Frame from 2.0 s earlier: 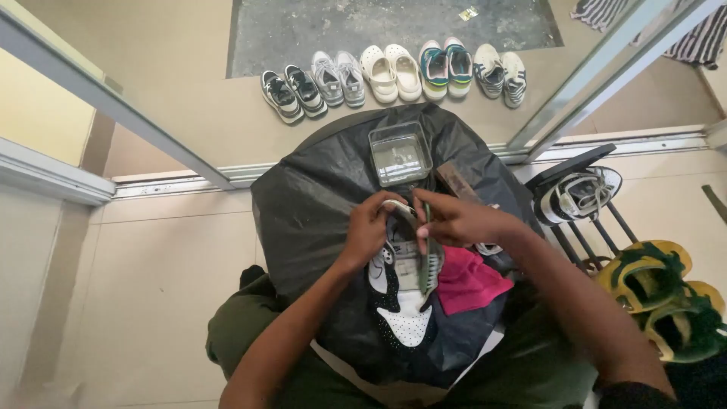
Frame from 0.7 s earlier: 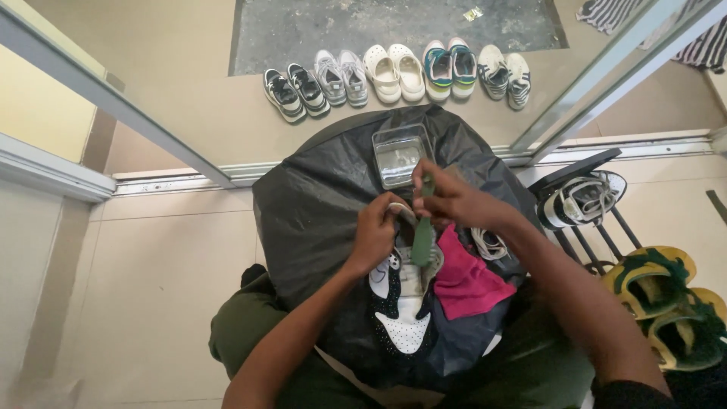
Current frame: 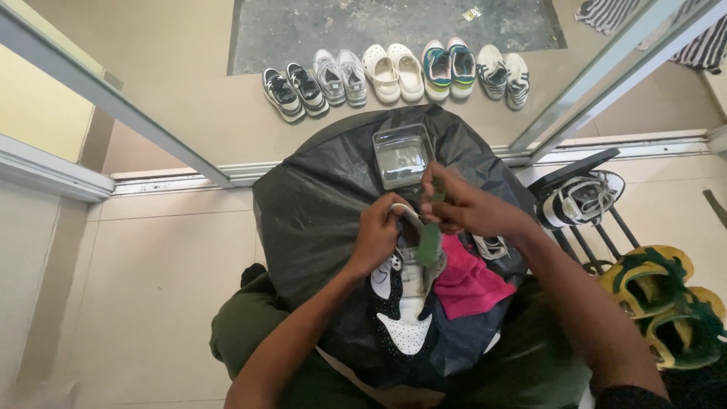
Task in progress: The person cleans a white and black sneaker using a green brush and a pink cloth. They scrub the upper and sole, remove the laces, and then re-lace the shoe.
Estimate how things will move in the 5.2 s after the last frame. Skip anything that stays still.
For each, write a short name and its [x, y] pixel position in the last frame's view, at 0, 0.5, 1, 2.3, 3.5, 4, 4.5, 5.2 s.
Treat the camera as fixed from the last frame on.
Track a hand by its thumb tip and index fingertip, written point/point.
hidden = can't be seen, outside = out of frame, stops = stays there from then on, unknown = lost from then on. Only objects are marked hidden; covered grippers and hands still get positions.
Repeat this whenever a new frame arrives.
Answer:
green cleaning brush: [433, 225] [448, 186] [426, 151] [434, 155] [424, 232] [425, 231] [429, 220] [429, 227]
right hand: [426, 204]/[422, 193] [461, 160]/[469, 147] [425, 157]/[418, 154] [436, 158]/[427, 150] [414, 221]/[415, 199] [417, 215]/[421, 207] [425, 198]/[432, 195] [422, 207]/[424, 199]

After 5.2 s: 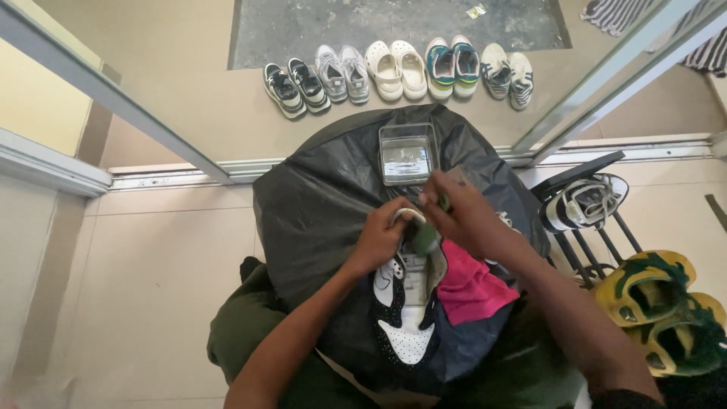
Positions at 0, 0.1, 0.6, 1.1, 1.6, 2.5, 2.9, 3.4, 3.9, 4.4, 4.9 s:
green cleaning brush: [432, 225] [432, 245] [427, 268] [435, 227] [430, 226] [426, 238] [419, 238] [432, 257] [428, 256] [427, 239] [436, 235]
right hand: [425, 205]/[428, 197] [424, 225]/[414, 201] [415, 248]/[391, 214] [428, 210]/[431, 200] [426, 205]/[432, 207] [422, 229]/[401, 205] [425, 232]/[398, 213] [425, 237]/[397, 199] [423, 236]/[398, 196] [415, 221]/[414, 213] [429, 212]/[434, 216]

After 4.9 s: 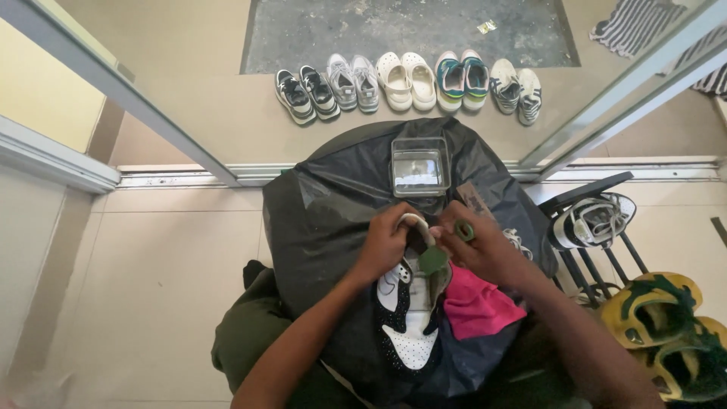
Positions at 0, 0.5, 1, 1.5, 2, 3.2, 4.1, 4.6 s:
green cleaning brush: [444, 250] [443, 249] [485, 196] [452, 226] [439, 214] stops
white and black unlaced sneaker: [410, 295] [411, 297] [413, 289] [412, 292] [403, 279] stops
black plastic sheet: [403, 258] [403, 258] [403, 258] [403, 258] [400, 244] [397, 242] [403, 240] [409, 263]
left hand: [412, 218]/[422, 221] [413, 216]/[422, 218] [413, 208]/[420, 203] [410, 207]/[417, 208] [318, 146]/[309, 140] [306, 143]/[306, 153] [308, 138]/[308, 144] [395, 200]/[386, 190]
right hand: [440, 229]/[445, 233] [437, 220]/[440, 229] [498, 178]/[498, 171] [454, 204]/[456, 191] [479, 139]/[479, 122] [436, 117]/[435, 120] [455, 147]/[447, 145] [446, 198]/[441, 194]

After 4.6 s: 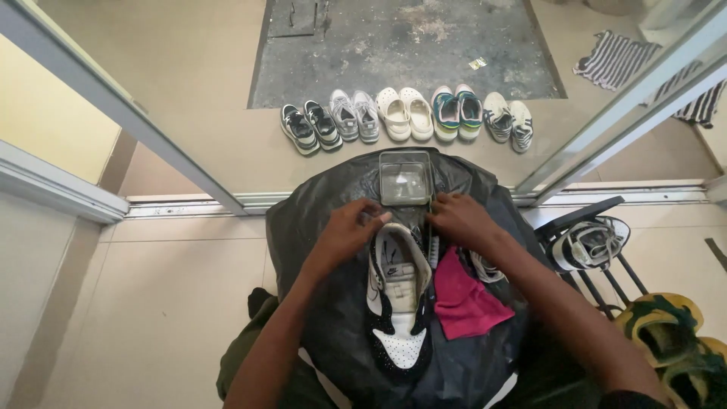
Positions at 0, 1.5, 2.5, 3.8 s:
green cleaning brush: [433, 232] [431, 252] [429, 263] [427, 284]
left hand: [387, 220]/[379, 211] [406, 233]/[410, 234] stops
right hand: [439, 219]/[434, 215] [442, 226]/[433, 230] [422, 235]/[431, 236] [421, 263]/[427, 262]

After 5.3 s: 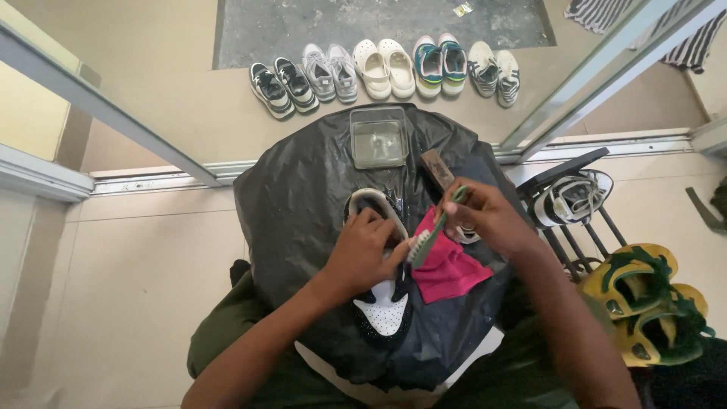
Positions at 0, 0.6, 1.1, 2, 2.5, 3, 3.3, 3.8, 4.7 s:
green cleaning brush: [435, 227] [409, 254] [418, 229] [413, 244] [410, 240] [422, 218] [412, 233] [417, 223] [408, 243]
left hand: [413, 246]/[394, 241] [390, 238]/[391, 241] stops
right hand: [446, 204]/[443, 207] [411, 229]/[399, 218] [427, 206]/[426, 199] [419, 220]/[418, 215] [417, 217]/[413, 210] [434, 199]/[431, 192] [421, 208]/[416, 199] [429, 199]/[427, 193] [411, 221]/[406, 216]

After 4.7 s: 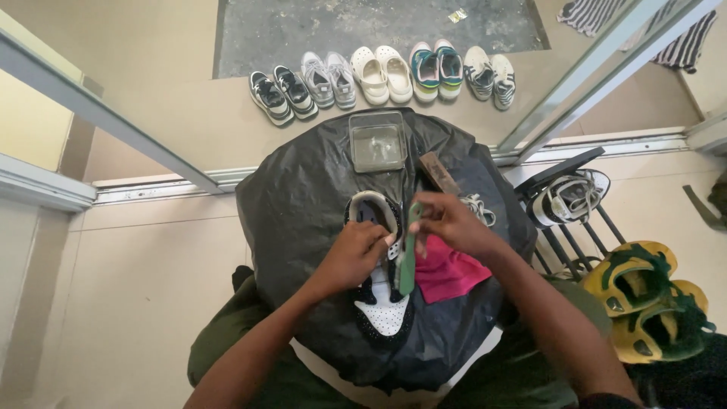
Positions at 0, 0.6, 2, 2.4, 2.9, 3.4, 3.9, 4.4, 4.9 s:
green cleaning brush: [410, 249] [444, 220] [399, 303] [404, 319] [403, 320] [400, 323] [402, 325] [401, 313] [389, 309]
left hand: [391, 239]/[390, 249] [396, 253]/[391, 252] [367, 277]/[370, 281] [368, 276]/[367, 283] [362, 269]/[366, 273] [365, 272]/[366, 274] [367, 275]/[368, 280] [367, 287]/[374, 248] [368, 287]/[370, 245]
right hand: [413, 226]/[407, 221] [459, 198]/[457, 188] [400, 323]/[404, 303] [415, 346]/[413, 315] [415, 345]/[410, 314] [409, 345]/[408, 315] [410, 349]/[410, 317] [406, 336]/[412, 311] [399, 331]/[398, 302]

